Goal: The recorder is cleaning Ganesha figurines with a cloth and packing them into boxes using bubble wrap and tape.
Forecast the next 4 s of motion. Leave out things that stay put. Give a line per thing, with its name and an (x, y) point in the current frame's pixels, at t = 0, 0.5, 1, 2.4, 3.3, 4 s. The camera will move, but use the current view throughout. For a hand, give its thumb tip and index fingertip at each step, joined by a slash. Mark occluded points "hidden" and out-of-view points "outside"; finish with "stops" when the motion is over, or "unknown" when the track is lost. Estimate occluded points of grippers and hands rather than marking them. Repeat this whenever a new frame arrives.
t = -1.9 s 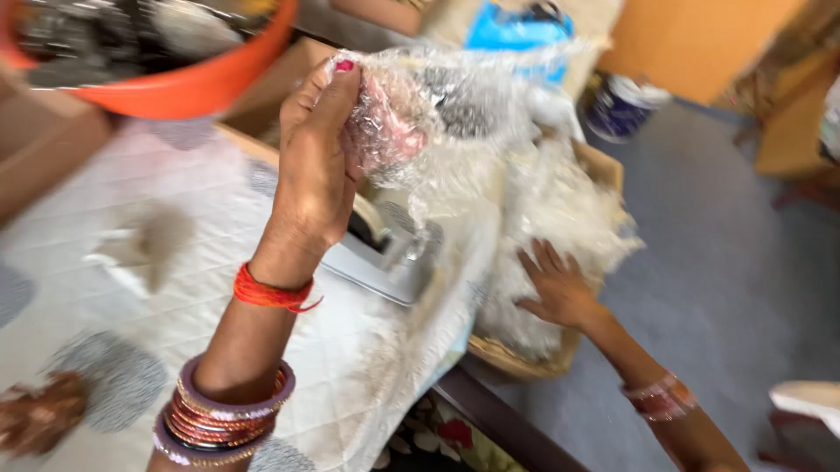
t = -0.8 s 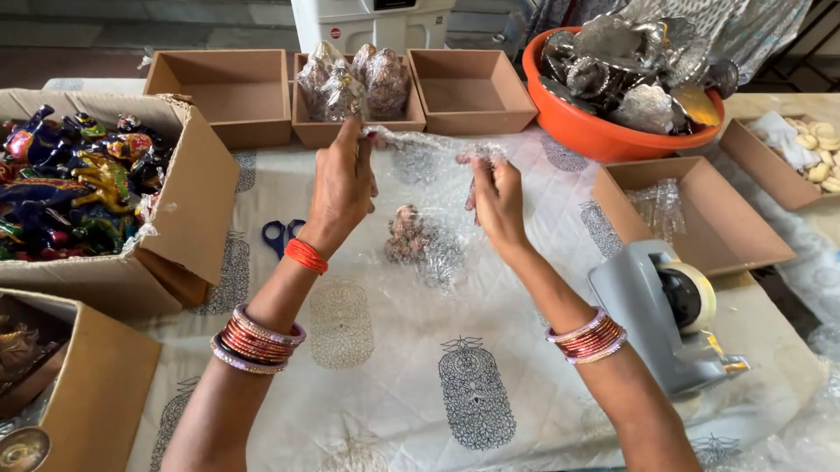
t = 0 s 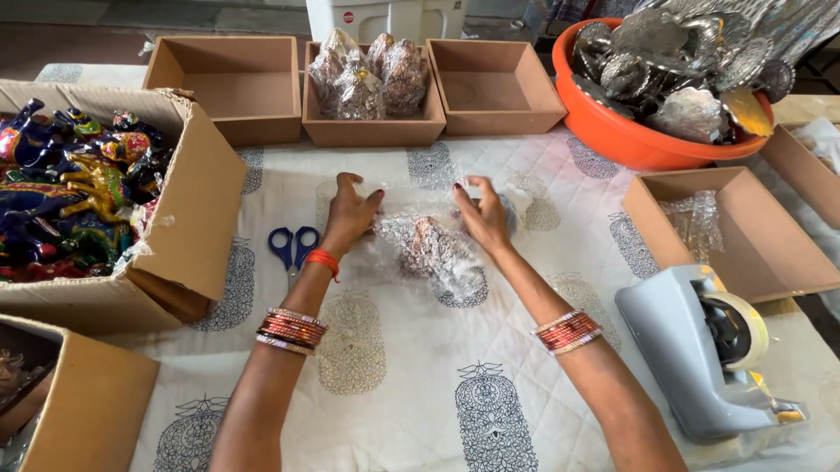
clear bubble wrap sheet: (427, 245) (420, 239) (425, 247) (423, 233) (407, 224) (427, 220)
copper Ganesha figurine: (424, 246) (424, 246) (424, 246) (420, 229) (408, 215) (427, 223)
left hand: (379, 189)/(357, 178) (390, 244)/(353, 201) (374, 268)/(366, 215) (404, 265)/(393, 193) (400, 242)/(390, 217) (426, 264)/(417, 221)
right hand: (456, 191)/(461, 187) (481, 225)/(480, 216) (474, 246)/(487, 224) (428, 267)/(451, 185) (427, 243)/(413, 228) (437, 258)/(437, 254)

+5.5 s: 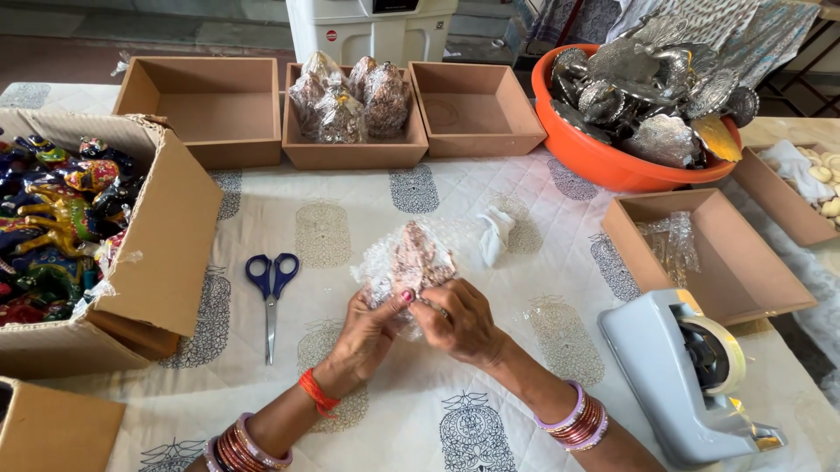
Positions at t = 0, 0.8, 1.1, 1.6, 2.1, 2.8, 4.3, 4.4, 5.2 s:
clear bubble wrap sheet: (407, 266) (408, 269) (405, 273) (408, 291) (416, 303) (392, 260) (401, 277) (393, 272) (398, 279)
copper Ganesha figurine: (417, 262) (414, 263) (414, 267) (423, 286) (431, 300) (397, 253) (406, 269) (396, 264) (401, 272)
left hand: (407, 296)/(403, 287) (399, 300)/(396, 275) (396, 301)/(394, 272) (403, 319)/(405, 287) (392, 333)/(391, 288) (380, 279)/(388, 261) (384, 278)/(407, 282) (377, 275)/(400, 277) (394, 283)/(410, 287)
right hand: (416, 303)/(421, 307) (459, 252)/(456, 251) (450, 259)/(437, 259) (449, 277)/(427, 273) (446, 286)/(427, 277) (443, 274)/(435, 248) (421, 295)/(421, 278) (414, 299)/(409, 276) (423, 285)/(405, 256)

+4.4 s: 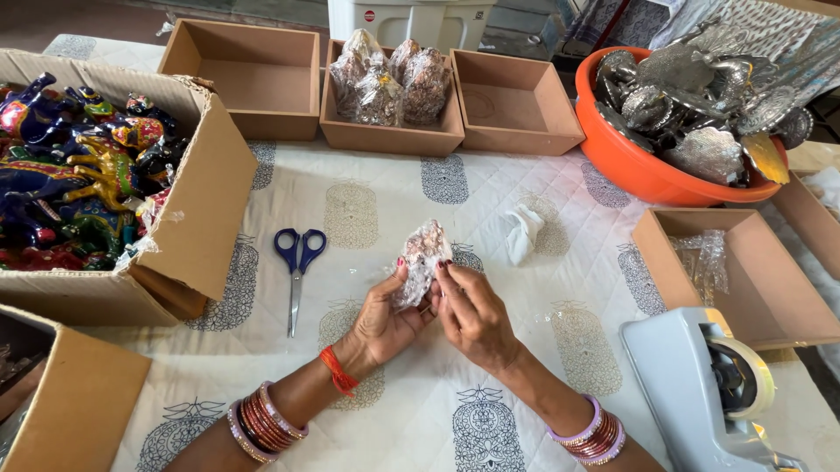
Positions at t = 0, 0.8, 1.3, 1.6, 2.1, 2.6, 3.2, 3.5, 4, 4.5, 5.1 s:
clear bubble wrap sheet: (421, 264) (425, 271) (425, 269) (425, 269) (432, 260) (439, 269) (440, 274) (443, 272) (426, 275) (424, 273) (411, 264)
copper Ganesha figurine: (425, 256) (429, 263) (428, 264) (428, 265) (435, 255) (439, 264) (440, 269) (443, 266) (428, 267) (424, 267) (411, 259)
left hand: (405, 264)/(427, 268) (421, 274)/(435, 279) (432, 286)/(439, 282) (431, 285)/(422, 286) (411, 265)/(430, 270) (408, 271)/(424, 270) (417, 283)/(433, 276) (415, 274)/(438, 272) (424, 280)/(432, 282) (430, 282)/(438, 281) (413, 268)/(425, 273)
right hand: (441, 292)/(439, 269) (450, 279)/(436, 248) (456, 276)/(447, 255) (463, 276)/(439, 253) (470, 280)/(455, 257) (467, 287)/(448, 274) (455, 288)/(437, 284) (460, 283)/(441, 277) (442, 286)/(449, 258) (453, 273)/(445, 264) (436, 304)/(428, 292)

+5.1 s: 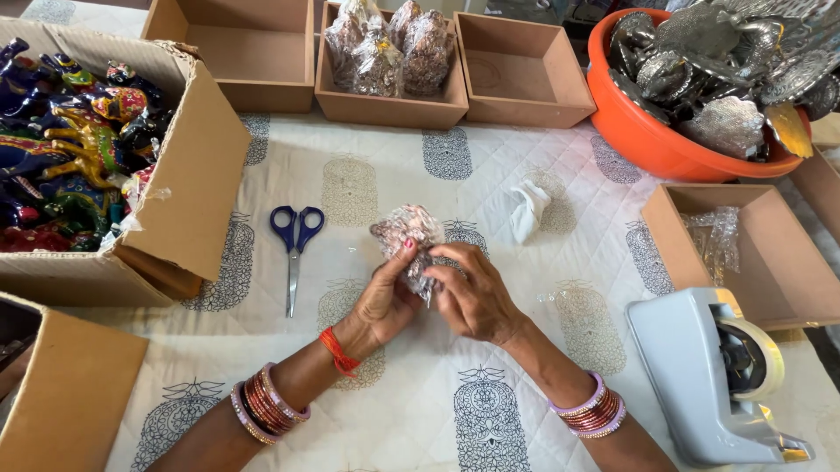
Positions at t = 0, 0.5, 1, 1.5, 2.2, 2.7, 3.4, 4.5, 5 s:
clear bubble wrap sheet: (411, 244) (408, 238) (410, 241) (413, 240) (437, 251) (418, 245) (409, 236) (430, 250) (429, 260)
copper Ganesha figurine: (411, 239) (408, 234) (410, 236) (413, 237) (439, 252) (421, 245) (411, 236) (431, 250) (430, 260)
left hand: (413, 247)/(425, 253) (401, 240)/(418, 247) (404, 240)/(422, 246) (408, 247)/(422, 254) (439, 272)/(445, 265) (427, 262)/(433, 259) (410, 251)/(418, 253) (440, 281)/(441, 274) (436, 291)/(436, 265)
right hand: (436, 286)/(428, 274) (433, 280)/(420, 278) (415, 304)/(426, 259) (431, 272)/(437, 251) (444, 287)/(459, 242) (447, 270)/(458, 252) (440, 275)/(429, 256) (455, 274)/(458, 252) (449, 276)/(458, 249)

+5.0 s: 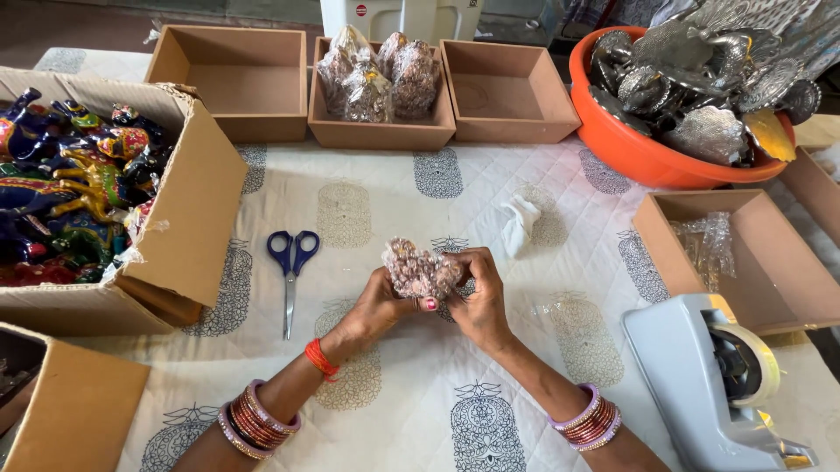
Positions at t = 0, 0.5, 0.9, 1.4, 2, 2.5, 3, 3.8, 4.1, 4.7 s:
clear bubble wrap sheet: (421, 271) (414, 271) (425, 271) (435, 280) (436, 284) (431, 288) (430, 281) (437, 69) (439, 96) (433, 114)
copper Ganesha figurine: (423, 271) (414, 271) (426, 271) (436, 279) (437, 284) (433, 288) (432, 281) (440, 69) (440, 96) (433, 114)
left hand: (429, 302)/(430, 276) (416, 295)/(408, 261) (415, 296)/(402, 255) (420, 308)/(410, 275) (423, 311)/(412, 274) (412, 301)/(416, 278) (411, 293)/(416, 271) (411, 69)/(410, 68) (418, 93)/(400, 93) (416, 118)/(413, 126)
right hand: (442, 286)/(449, 259) (426, 304)/(429, 244) (427, 296)/(432, 256) (431, 310)/(431, 277) (438, 301)/(438, 273) (435, 308)/(431, 275) (433, 303)/(426, 266) (427, 96)/(435, 63) (433, 115)/(432, 95) (431, 135)/(431, 112)

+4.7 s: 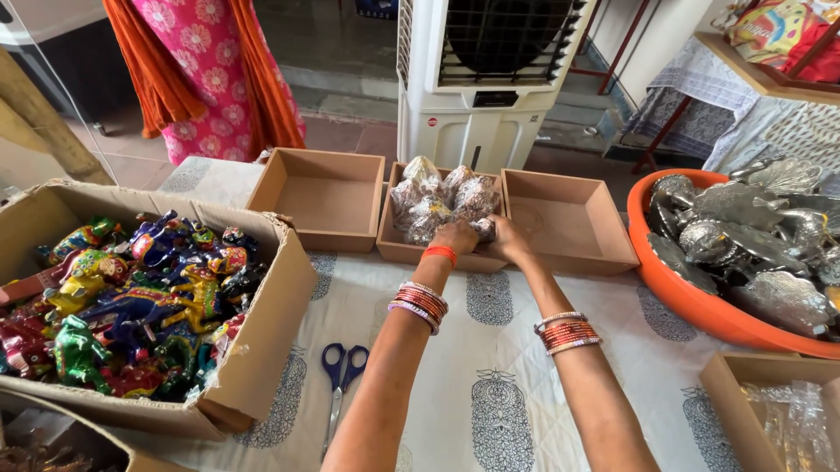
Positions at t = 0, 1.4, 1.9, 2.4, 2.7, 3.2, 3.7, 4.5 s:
clear bubble wrap sheet: (483, 229) (459, 222) (476, 239) stops
copper Ganesha figurine: (483, 229) (459, 222) (476, 239) stops
ornate silver metal figurine: outside outside outside outside outside outside (19, 405) (486, 380)
left hand: (467, 230)/(463, 236) (447, 387)/(437, 345) (427, 346)/(437, 335) (401, 334)/(416, 330) (393, 342)/(405, 336) (415, 334)/(420, 328) (435, 343)/(441, 337) (475, 372)/(465, 331)
right hand: (480, 249)/(481, 226) (456, 218)/(462, 194) (124, 398)/(76, 416) (43, 436)/outside outside outside (160, 352)/(133, 287) (466, 372)/(494, 330)

